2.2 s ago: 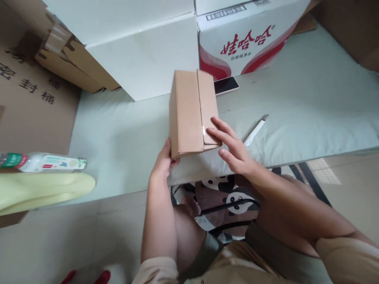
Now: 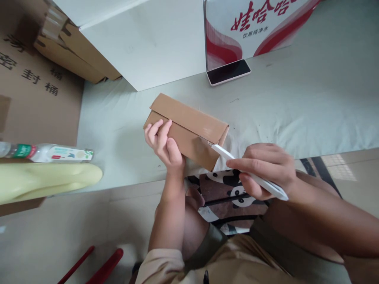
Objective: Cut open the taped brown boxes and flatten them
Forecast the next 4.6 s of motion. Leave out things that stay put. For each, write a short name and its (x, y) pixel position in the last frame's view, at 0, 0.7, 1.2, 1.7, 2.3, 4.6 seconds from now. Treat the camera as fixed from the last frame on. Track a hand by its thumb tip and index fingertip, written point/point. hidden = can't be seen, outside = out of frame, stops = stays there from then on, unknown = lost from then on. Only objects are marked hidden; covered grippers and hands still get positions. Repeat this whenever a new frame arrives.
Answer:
small brown cardboard box: (187, 132) (187, 132) (185, 134) (176, 135) (197, 111) (216, 148)
white utility knife: (243, 166) (257, 173) (243, 115) (239, 116) hidden hidden
left hand: (168, 139)/(171, 121) (166, 140)/(170, 123) (165, 143)/(169, 126) (149, 141)/(158, 132) (160, 132)/(167, 130) (167, 128)/(179, 134)
right hand: (240, 173)/(225, 171) (255, 179)/(238, 178) (231, 132)/(237, 114) (221, 144)/(218, 135) (224, 141)/(227, 110) (243, 112)/(241, 118)

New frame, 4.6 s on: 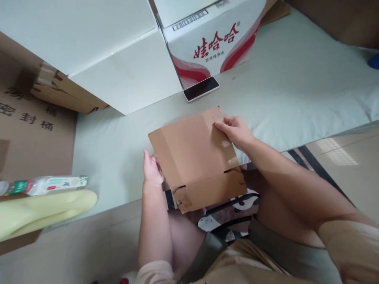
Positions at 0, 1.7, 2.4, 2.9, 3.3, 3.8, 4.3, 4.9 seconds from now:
small brown cardboard box: hidden (79, 90) (79, 90) (79, 90) (79, 90) (79, 90) (102, 112) (179, 141)
left hand: (151, 146)/(165, 149) (141, 147)/(149, 152) (137, 159)/(141, 164) (132, 169)/(132, 172) (124, 174)/(124, 172) (120, 170)/(119, 174) (113, 172)/(112, 181) (82, 193)/(100, 169)
right hand: (210, 124)/(213, 128) (257, 107)/(253, 103) (248, 129)/(244, 119) (245, 131)/(242, 122) (245, 135)/(244, 127) (137, 141)/(135, 137) (90, 138)/(86, 142) (172, 153)/(171, 158)

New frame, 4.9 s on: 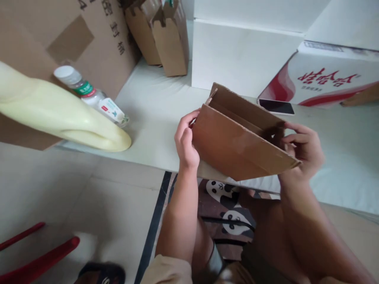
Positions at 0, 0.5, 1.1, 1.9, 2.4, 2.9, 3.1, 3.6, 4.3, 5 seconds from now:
white utility knife: (284, 152) (284, 152) (284, 152) (284, 152) (284, 152) (284, 152) (284, 152) (292, 143) (332, 174) (326, 177)
small brown cardboard box: (243, 136) (222, 136) (218, 141) (188, 104) (235, 119) (236, 119) stops
left hand: (185, 127)/(199, 116) (218, 121)/(207, 122) (213, 128)/(216, 120) (193, 122)/(198, 125) (230, 139)/(228, 149) (266, 161)/(266, 143) (266, 157)/(270, 142) (268, 157)/(271, 142) (269, 160)/(273, 145) (269, 164)/(268, 145)
right hand: (285, 144)/(279, 147) (282, 142)/(283, 126) (290, 146)/(275, 149) (289, 151)/(271, 128) (311, 152)/(296, 134) (305, 150)/(282, 142) (317, 138)/(303, 135) (291, 141)/(286, 133) (314, 163)/(305, 169) (308, 167)/(304, 174)

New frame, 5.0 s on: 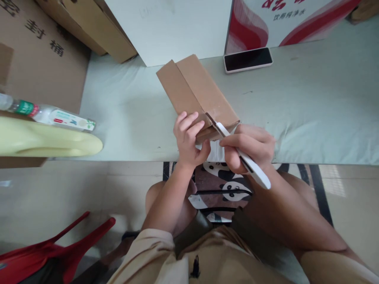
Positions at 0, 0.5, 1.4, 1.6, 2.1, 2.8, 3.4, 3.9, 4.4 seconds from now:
white utility knife: (240, 152) (235, 146) (233, 155) (239, 164) (239, 161) (240, 116) (226, 122) (238, 113) (249, 110)
small brown cardboard box: (195, 96) (197, 96) (205, 95) (205, 94) (206, 94) (194, 94) (176, 92) (182, 97) (188, 94)
left hand: (209, 143)/(204, 124) (208, 140)/(204, 125) (206, 137)/(201, 126) (205, 137)/(200, 129) (206, 138)/(200, 124) (186, 135)/(169, 118) (149, 117)/(138, 112) (154, 119)/(159, 118) (166, 124)/(158, 117)
right hand: (226, 143)/(222, 152) (220, 137)/(212, 145) (220, 145)/(215, 153) (222, 150)/(219, 160) (223, 147)/(218, 157) (227, 129)/(234, 106) (220, 136)/(219, 112) (225, 130)/(226, 113) (229, 124)/(230, 105)

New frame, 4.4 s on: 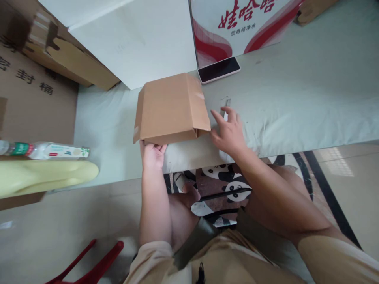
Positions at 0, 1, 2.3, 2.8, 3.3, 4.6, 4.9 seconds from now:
small brown cardboard box: (171, 109) (176, 110) hidden hidden (193, 110) outside hidden
left hand: (156, 140)/(148, 135) (139, 141)/(143, 138) unknown
right hand: (213, 130)/(210, 113) (207, 126)/(217, 130) (234, 111)/(232, 104) unknown

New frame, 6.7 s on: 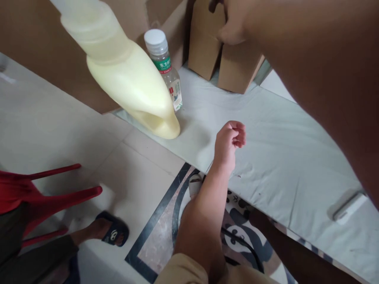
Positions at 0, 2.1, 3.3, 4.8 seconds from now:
small brown cardboard box: (242, 57) (335, 152) (309, 183) (350, 172)
left hand: (237, 133)/(240, 129) outside/(366, 183) (374, 216)/(370, 179) outside

